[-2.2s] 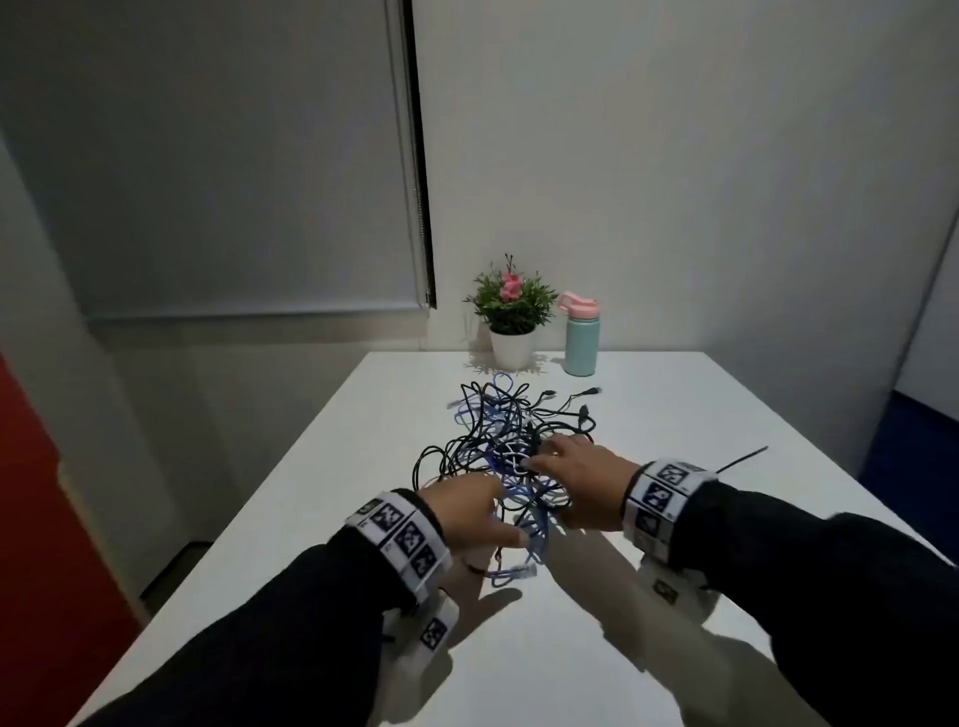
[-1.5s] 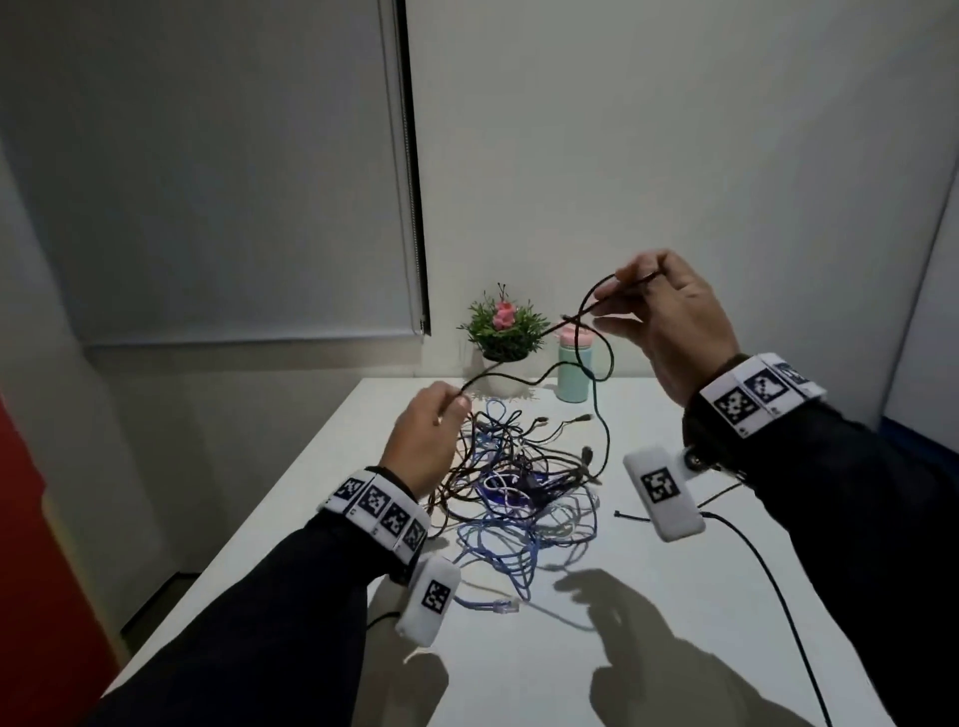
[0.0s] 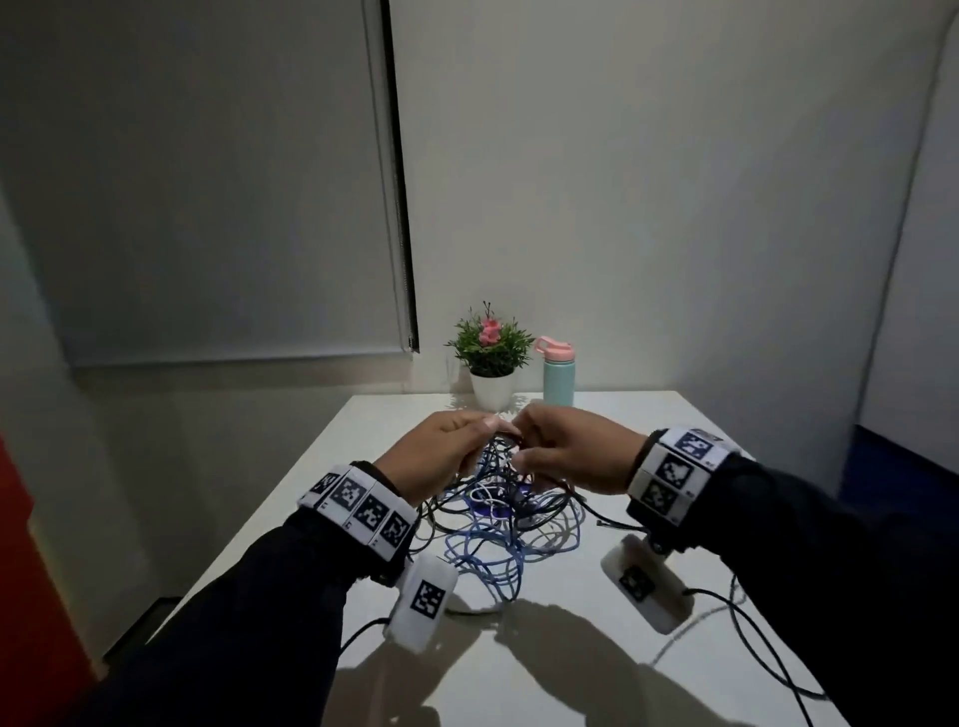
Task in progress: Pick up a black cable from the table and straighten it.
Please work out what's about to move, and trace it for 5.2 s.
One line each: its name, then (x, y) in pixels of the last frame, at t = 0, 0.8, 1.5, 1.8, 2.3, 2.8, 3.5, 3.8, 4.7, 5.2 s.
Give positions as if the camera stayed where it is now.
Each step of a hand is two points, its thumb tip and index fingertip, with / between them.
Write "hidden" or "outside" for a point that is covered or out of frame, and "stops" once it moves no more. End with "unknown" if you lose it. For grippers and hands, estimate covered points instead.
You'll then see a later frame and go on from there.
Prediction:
thin black cable: (509, 438) (630, 488) (567, 424) (576, 405) (646, 259) (573, 576) (618, 600) (622, 604) (501, 467) (483, 428)
left hand: (489, 415)/(514, 425) (423, 413)/(442, 441) (545, 474)/(549, 490) (498, 390)/(514, 399) (491, 411)/(505, 418) (532, 393)/(540, 413) (519, 422)/(514, 466) (487, 360)/(525, 374) (468, 358)/(499, 356) (486, 345)/(527, 351)
right hand: (509, 460)/(513, 443) (617, 370)/(621, 378) (582, 316)/(567, 321) (605, 378)/(643, 421) (666, 247)/(654, 257) (523, 425)/(514, 392) (527, 417)/(527, 435) (532, 438)/(539, 466) (487, 510)/(504, 518) (502, 446)/(509, 467)

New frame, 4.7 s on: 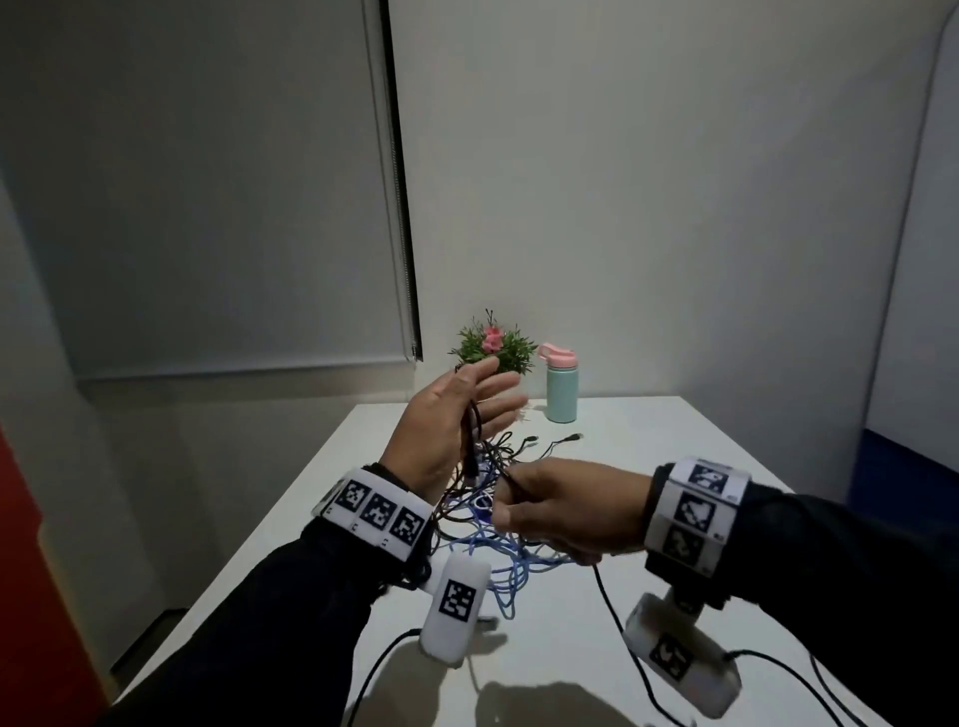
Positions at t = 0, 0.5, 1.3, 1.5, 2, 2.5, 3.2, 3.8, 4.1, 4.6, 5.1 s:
thin black cable: (502, 472) (483, 433) (458, 419) (484, 422) (488, 430) (459, 435) (512, 459) (529, 471) (518, 465) (520, 451) (524, 458)
left hand: (467, 364)/(499, 362) (485, 351)/(527, 356) (466, 378)/(488, 379) (494, 377)/(542, 414) (497, 391)/(525, 429) (467, 381)/(493, 391) (510, 386)/(500, 453) (509, 446)/(520, 455) (501, 433)/(507, 464) (521, 430)/(518, 420) (519, 446)/(518, 452)
right hand: (489, 515)/(505, 522) (503, 451)/(511, 472) (487, 461)/(509, 485) (521, 391)/(537, 408) (518, 386)/(527, 399) (477, 506)/(496, 516) (506, 429)/(494, 438) (535, 418)/(513, 415) (547, 419)/(537, 422) (523, 448)/(530, 457) (528, 469)/(526, 466)

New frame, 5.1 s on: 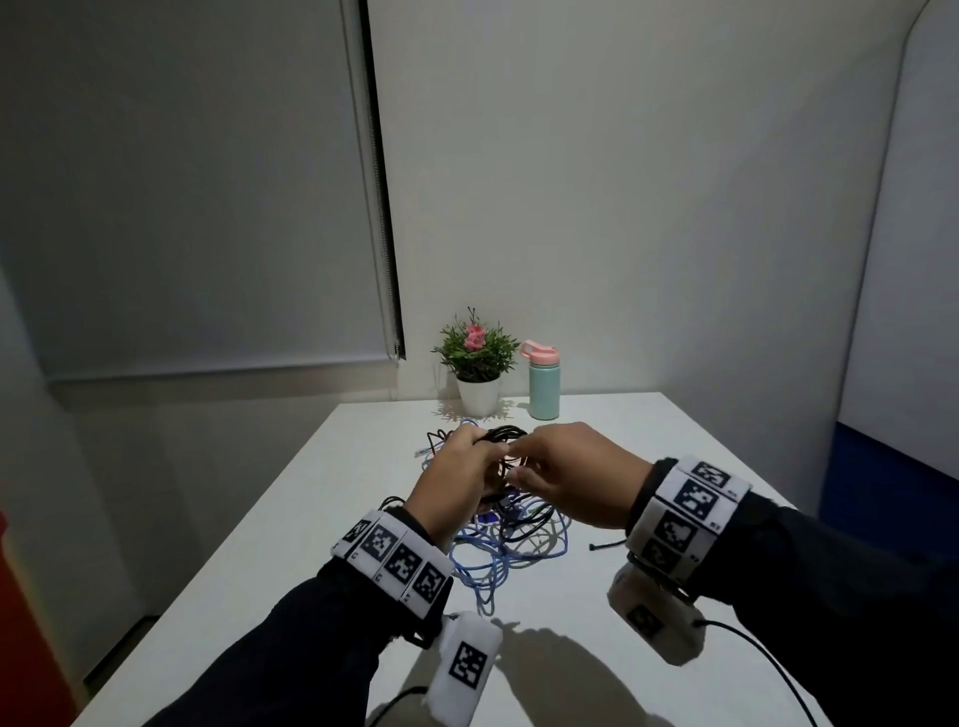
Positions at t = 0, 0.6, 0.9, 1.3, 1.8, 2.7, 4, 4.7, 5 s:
thin black cable: (503, 457) (505, 468) (498, 475) (503, 475) (485, 455) (491, 490) (490, 466) (471, 483) (495, 496)
left hand: (499, 445)/(498, 452) (490, 438)/(485, 456) (504, 476)/(493, 475) (510, 455)/(523, 441) (490, 429)/(503, 437) (485, 447)/(503, 474) (493, 447)/(496, 449) (459, 461)/(463, 474) (497, 450)/(479, 484)
right hand: (507, 467)/(506, 464) (531, 438)/(528, 449) (533, 413)/(536, 424) (516, 449)/(532, 473) (505, 448)/(500, 449) (516, 466)/(522, 494) (515, 429)/(520, 433) (517, 420)/(516, 443) (527, 404)/(534, 418)

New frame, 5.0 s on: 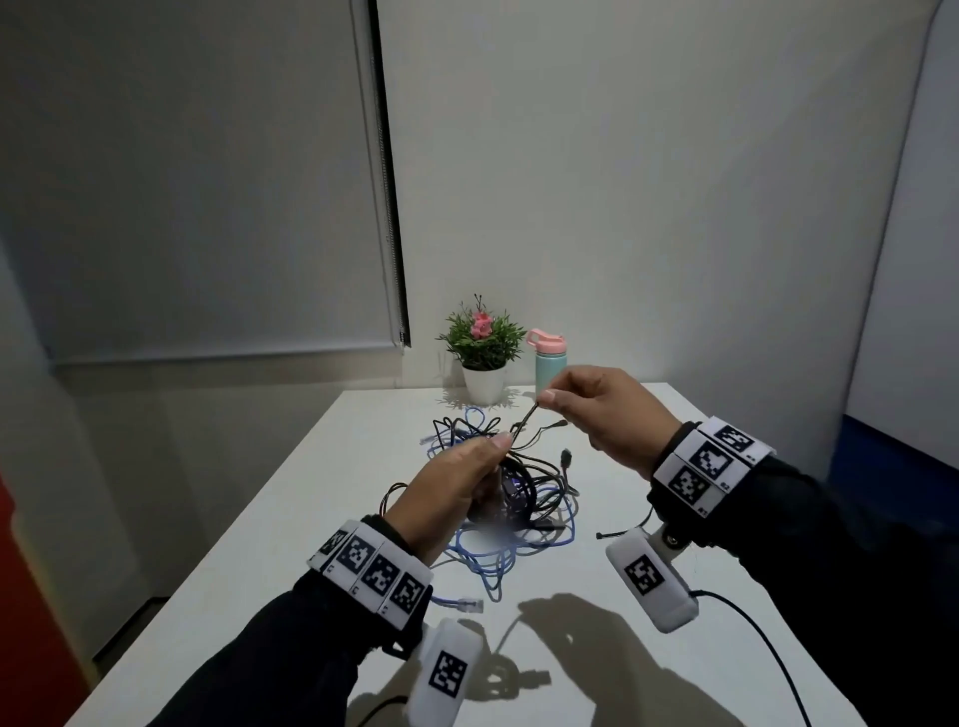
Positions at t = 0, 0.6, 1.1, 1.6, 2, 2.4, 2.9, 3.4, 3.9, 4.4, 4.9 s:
thin black cable: (506, 483) (501, 451) (511, 448) (510, 485) (514, 462) (504, 450) (509, 445) (494, 446) (494, 448) (501, 437) (522, 433)
left hand: (509, 437)/(490, 470) (485, 402)/(494, 428) (486, 414)/(506, 411) (528, 463)/(517, 476) (521, 440)/(520, 434) (497, 417)/(511, 446) (511, 424)/(528, 418) (504, 404)/(509, 422) (499, 392)/(513, 412) (498, 383)/(535, 392) (506, 391)/(519, 405)
right hand: (539, 391)/(546, 406) (524, 430)/(526, 438) (518, 446)/(524, 452) (536, 423)/(536, 431) (524, 439)/(527, 454) (509, 457)/(499, 446) (516, 453)/(529, 457) (522, 417)/(517, 414) (531, 404)/(502, 399) (530, 419)/(504, 386) (516, 405)/(553, 416)

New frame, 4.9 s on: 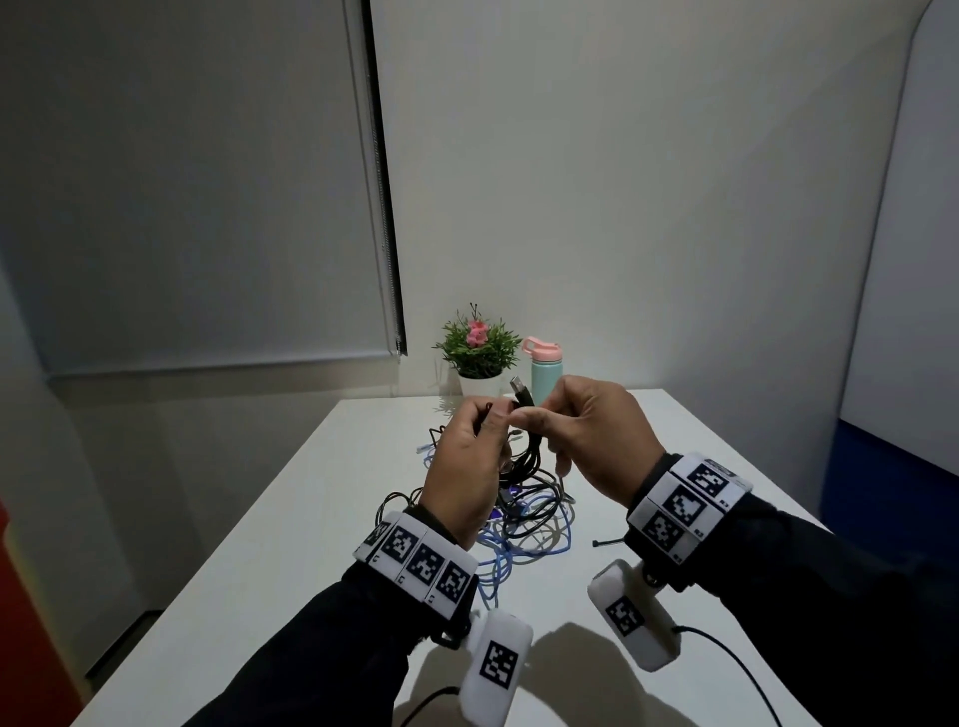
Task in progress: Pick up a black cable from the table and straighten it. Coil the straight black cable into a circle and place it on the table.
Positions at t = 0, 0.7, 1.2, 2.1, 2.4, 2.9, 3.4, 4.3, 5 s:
thin black cable: (517, 442) (611, 493) stops
thick black HDMI cable: hidden (522, 492) (522, 492) (534, 399) (561, 426) (530, 422) (519, 439) (560, 448) (579, 349)
left hand: (500, 401)/(513, 415) (485, 511)/(492, 509) (444, 523)/(445, 530) (473, 395)/(484, 404) (471, 432)/(488, 444) (445, 420)/(426, 439) (449, 393)/(465, 429) (489, 450)/(474, 470) (474, 435)/(487, 459)
right hand: (510, 414)/(546, 425) (617, 477)/(640, 482) (521, 478)/(528, 463) (559, 333)/(553, 348) (595, 351)/(594, 364) (603, 360)/(621, 379) (586, 417)/(579, 410) (578, 389)/(596, 392) (627, 346)/(630, 363)

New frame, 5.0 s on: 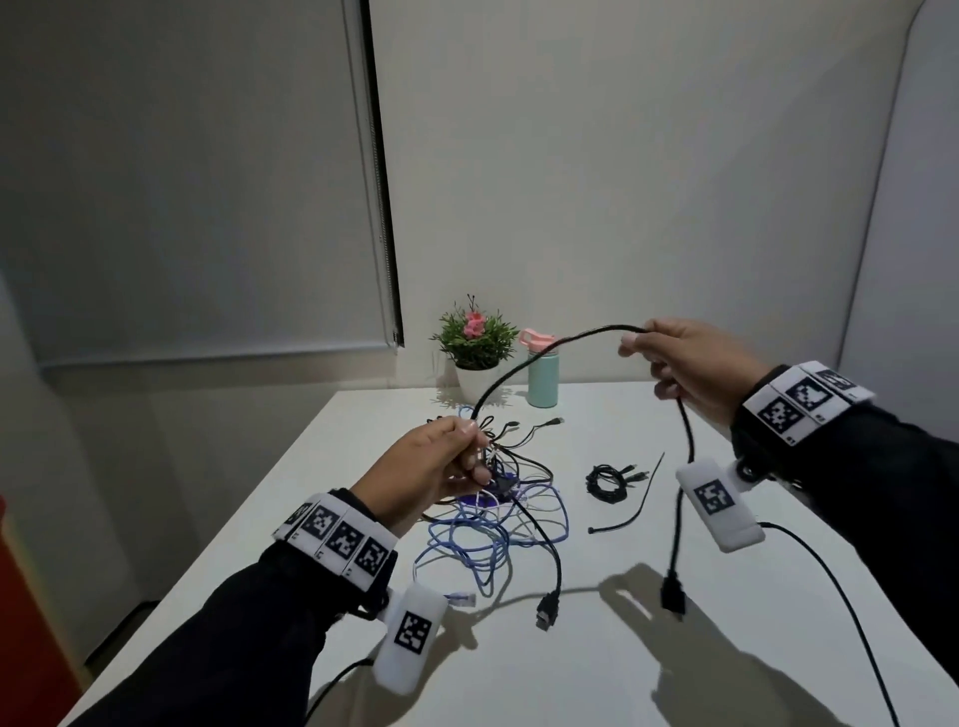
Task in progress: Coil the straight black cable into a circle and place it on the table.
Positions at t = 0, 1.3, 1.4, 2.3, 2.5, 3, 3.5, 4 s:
thick black HDMI cable: (577, 337) (564, 406) (568, 402) (523, 436) (517, 418) (515, 418) (451, 402) (498, 451)
left hand: (473, 422)/(486, 446) (518, 385)/(567, 417) (482, 357)/(540, 361) (525, 403)/(511, 470) (502, 358)/(561, 375) (511, 387)/(519, 437) (449, 328)/(483, 320) (501, 363)/(496, 450)
right hand: (624, 336)/(627, 352) (567, 369)/(544, 436) (572, 361)/(549, 437) (519, 412)/(532, 416) (511, 435)/(510, 448) (523, 410)/(533, 403) (477, 509)/(491, 511) (510, 396)/(496, 376)

